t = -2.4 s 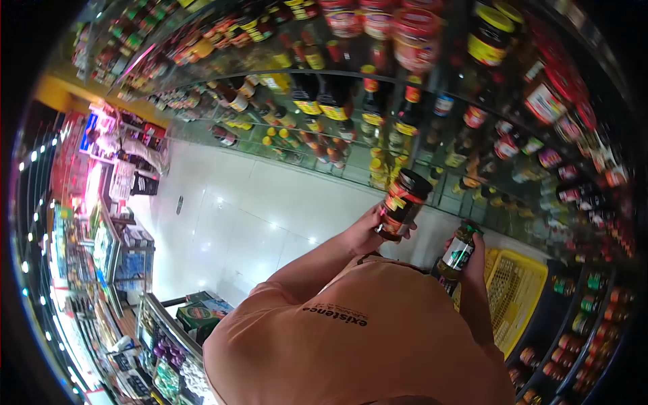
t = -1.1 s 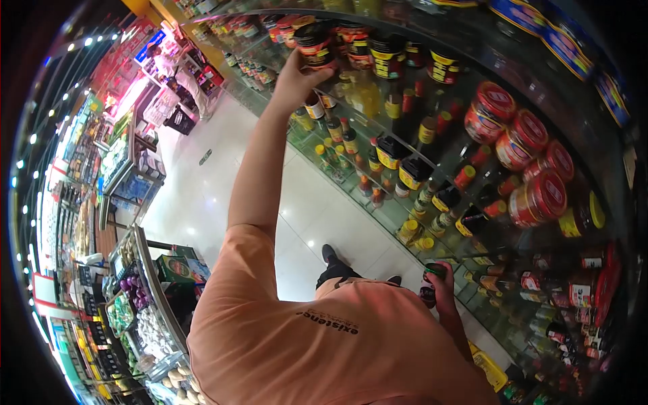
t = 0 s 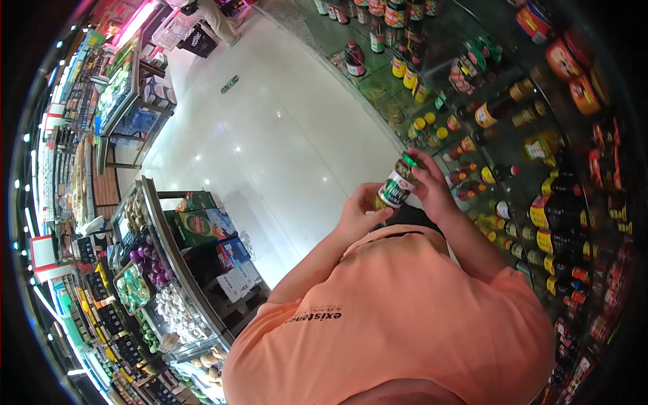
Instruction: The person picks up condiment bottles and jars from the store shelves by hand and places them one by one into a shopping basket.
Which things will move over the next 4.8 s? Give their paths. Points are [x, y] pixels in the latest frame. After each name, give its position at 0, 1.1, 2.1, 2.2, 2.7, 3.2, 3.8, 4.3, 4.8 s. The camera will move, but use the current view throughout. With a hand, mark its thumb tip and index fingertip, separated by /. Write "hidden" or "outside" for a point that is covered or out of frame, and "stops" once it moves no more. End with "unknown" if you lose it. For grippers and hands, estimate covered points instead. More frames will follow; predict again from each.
green-lidded jar with green and white label: [398, 184] [297, 4] outside stops
dark bottle with yellow label: hidden hidden [422, 83] [422, 83] [422, 83] [422, 83] [422, 83] [409, 67] [392, 67]
left hand: [390, 211]/[384, 187] [300, 3]/[295, 2] outside outside [280, 85]/[282, 88] [280, 91]/[282, 94] [258, 99]/[259, 102] [252, 72]/[254, 75] [246, 76]/[247, 78]
right hand: [417, 168]/[411, 153] [340, 34]/[345, 31] [358, 126]/[361, 130] [356, 126]/[360, 130] [347, 165]/[350, 167] [341, 207]/[342, 210] [352, 142]/[353, 144] [385, 40]/[402, 44] [374, 43]/[384, 43]

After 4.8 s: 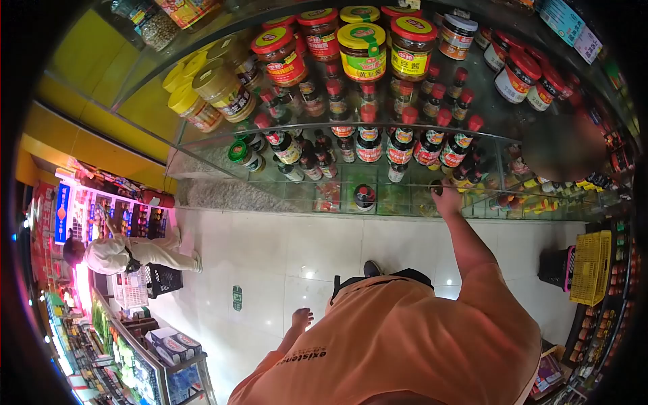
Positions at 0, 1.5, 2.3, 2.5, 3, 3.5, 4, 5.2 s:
dark bottle with yellow label: [440, 189] [528, 335] [574, 309] [579, 304] [595, 297] [611, 284] [600, 286] hidden
left hand: [311, 310]/[312, 310] [531, 335]/[535, 323] [585, 292]/[583, 292] [591, 289]/[588, 289] [604, 283]/[602, 282] [609, 263]/[605, 262] [580, 246]/[575, 246] [572, 307]/[568, 306]
right hand: [434, 189]/[443, 183] [555, 349]/[553, 350] [591, 322]/[588, 323] [594, 319]/[591, 320] [608, 309]/[606, 309] [622, 288]/[620, 290] [607, 284]/[607, 286] [589, 287]/[590, 283]

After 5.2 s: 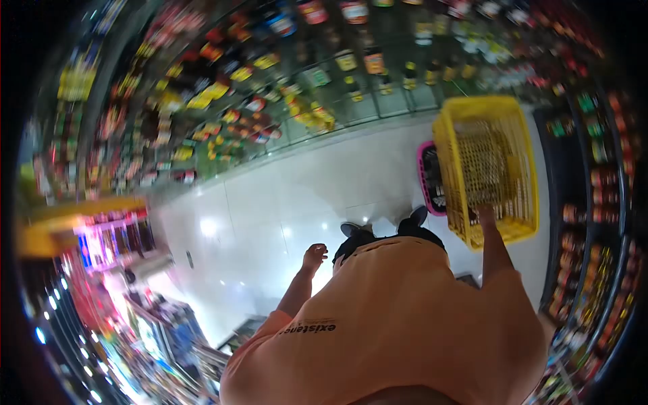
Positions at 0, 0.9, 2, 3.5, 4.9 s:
red-capped soy sauce bottle with orange and green label: hidden hidden [142, 152] [147, 154] [173, 207]
left hand: [324, 247]/[325, 245] [273, 281]/[278, 280] [238, 270]/[243, 270] [167, 235]/[170, 235] [136, 212]/[149, 204]
right hand: [475, 210]/[478, 203] [313, 212]/[316, 208] [226, 182]/[229, 180] [125, 165]/[123, 157] [141, 212]/[148, 208]

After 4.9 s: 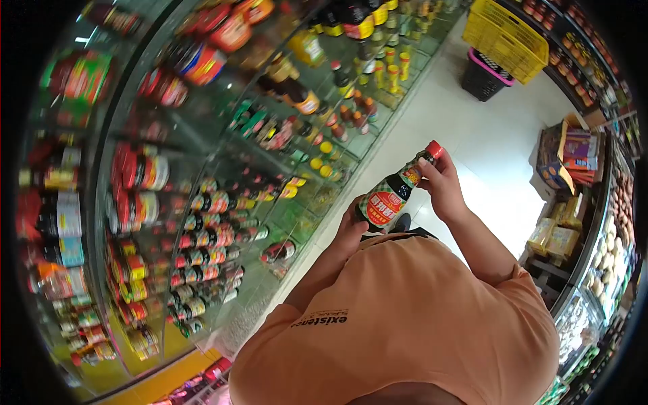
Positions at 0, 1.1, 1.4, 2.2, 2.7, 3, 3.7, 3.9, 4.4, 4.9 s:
red-capped soy sauce bottle with orange and green label: [393, 194] [478, 80] [493, 70] [511, 43] [519, 24] [512, 47] [514, 56] hidden hidden hidden
left hand: [366, 222]/[372, 195] [468, 40]/[475, 51] [491, 30]/[495, 41] [510, 12]/[510, 19] [467, 15]/[465, 19] [452, 52]/[450, 59] [506, 82]/[503, 86] [507, 87]/[506, 91] [514, 156]/[513, 159] [522, 188]/[521, 187]
right hand: [422, 160]/[422, 152] [522, 47]/[521, 46] [533, 47]/[532, 46] [537, 22]/[536, 23] [525, 11]/[527, 13] [518, 32]/[518, 33] [514, 40]/[515, 43] [509, 47]/[513, 51] [493, 58]/[492, 59] [474, 93]/[471, 94]

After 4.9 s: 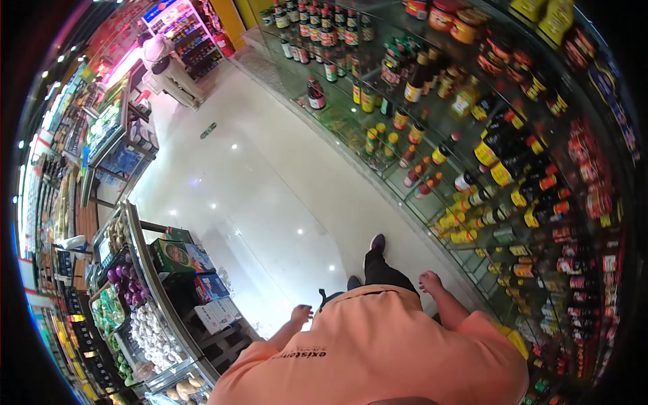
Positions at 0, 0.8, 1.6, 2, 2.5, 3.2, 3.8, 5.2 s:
red-lidded jar with white and red label: hidden outside outside outside [299, 11] [339, 108] [433, 236] [525, 315]
left hand: [310, 306]/[311, 307] [291, 221]/[292, 222] [238, 158]/[241, 161] [246, 176]/[247, 178] [255, 111]/[259, 114] [324, 99]/[337, 100] [428, 229]/[435, 224] [537, 311]/[532, 308]
right hand: [419, 278]/[419, 277] [394, 173]/[396, 174] outside outside [281, 1]/outside [355, 94]/[355, 93] [456, 253]/[455, 245] [537, 330]/[538, 324]

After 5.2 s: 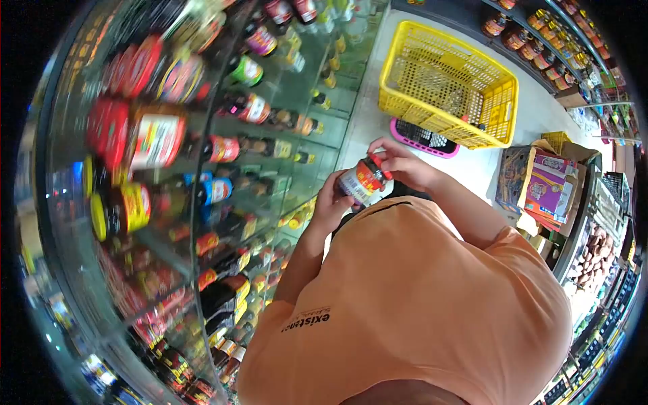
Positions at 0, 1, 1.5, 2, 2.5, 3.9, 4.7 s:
red-lidded jar with white and red label: [366, 180] [439, 103] [437, 116] hidden hidden hidden hidden
left hand: [352, 198]/[349, 172] [374, 249]/[370, 253] [388, 270]/[385, 271] [400, 297]/[402, 295] [425, 327]/[426, 323] outside outside
right hand: [383, 167]/[370, 155] [439, 110]/[436, 102] [435, 116]/[431, 113] [426, 99]/[422, 94] [385, 272]/[380, 267] [318, 316]/[319, 312] [348, 333]/[348, 330]

